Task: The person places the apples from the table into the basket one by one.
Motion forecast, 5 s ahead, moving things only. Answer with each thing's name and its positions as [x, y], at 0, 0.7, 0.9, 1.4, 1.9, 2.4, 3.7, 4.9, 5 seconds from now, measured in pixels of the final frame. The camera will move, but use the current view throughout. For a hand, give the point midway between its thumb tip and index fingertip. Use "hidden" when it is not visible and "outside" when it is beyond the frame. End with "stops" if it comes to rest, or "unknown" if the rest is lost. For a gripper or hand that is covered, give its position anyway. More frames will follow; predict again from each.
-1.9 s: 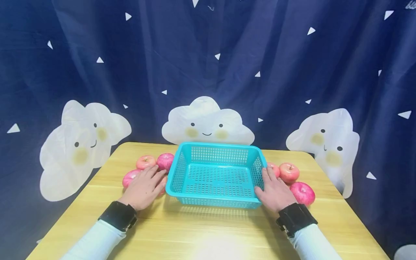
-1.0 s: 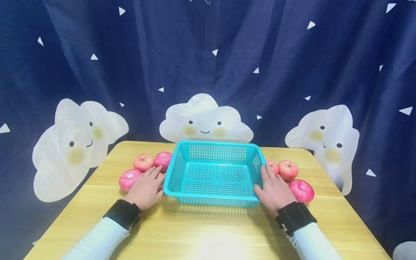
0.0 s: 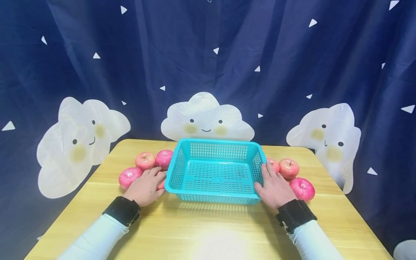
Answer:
peach-red apple: [158, 184] [157, 183] [157, 181] [151, 173] [156, 163] [175, 156] [225, 155] [245, 158] [246, 159]
left hand: [165, 183] [164, 182] [162, 180] [158, 174] [164, 163] [180, 156] [231, 157] [251, 161] [251, 162]

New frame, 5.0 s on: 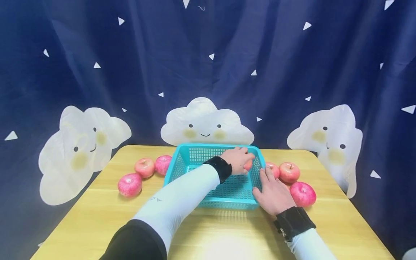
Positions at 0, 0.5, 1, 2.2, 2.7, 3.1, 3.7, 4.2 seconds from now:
left hand: [251, 166] [254, 169] [253, 170] [246, 170] [235, 169] [215, 163] [175, 161] [152, 166]

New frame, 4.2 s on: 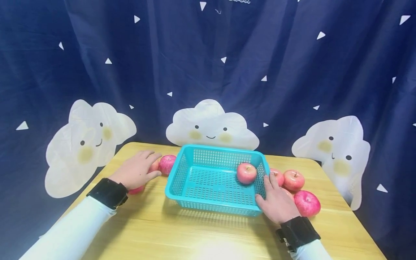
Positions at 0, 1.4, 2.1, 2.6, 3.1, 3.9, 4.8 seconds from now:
deep pink apple: [135, 183] [136, 180] [136, 180] [140, 177] [153, 166] [180, 156] [201, 158]
left hand: [159, 165] [143, 178] [144, 179] [148, 178] [160, 165] [187, 157] [207, 158]

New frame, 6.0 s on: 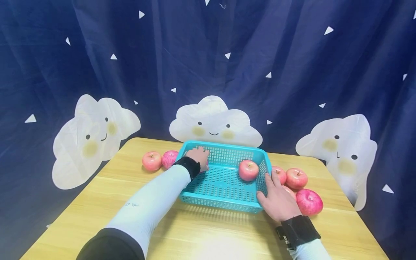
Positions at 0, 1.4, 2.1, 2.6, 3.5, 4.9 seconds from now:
left hand: [207, 160] [192, 153] [166, 156] [163, 157] [160, 160] [156, 156]

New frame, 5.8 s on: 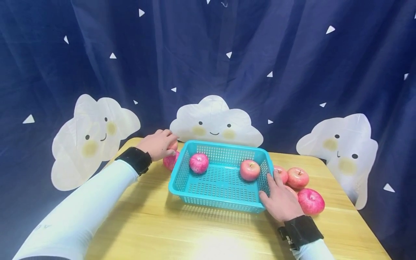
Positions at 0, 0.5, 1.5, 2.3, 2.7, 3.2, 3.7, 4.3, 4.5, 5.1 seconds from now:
peach-red apple: [170, 145] [190, 141] [222, 154] [228, 167] [226, 167] stops
left hand: [175, 146] [196, 142] [228, 156] [233, 169] [231, 172] [231, 169] [226, 164] [211, 154] [205, 151] [184, 150]

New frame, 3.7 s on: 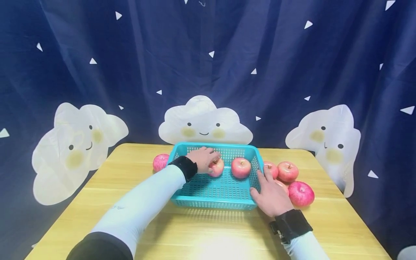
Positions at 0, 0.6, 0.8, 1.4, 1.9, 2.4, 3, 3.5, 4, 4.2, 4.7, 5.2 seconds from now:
deep pink apple: [162, 163] [162, 163] [162, 163] [162, 163] [162, 163] [161, 161] [161, 162] [159, 157] [164, 150] [173, 148] [202, 153] [223, 165]
left hand: [216, 164] [200, 155] [194, 152] [173, 152] [166, 158] [170, 161] [168, 160] [164, 157] [170, 150] [178, 148] [208, 155] [228, 168]

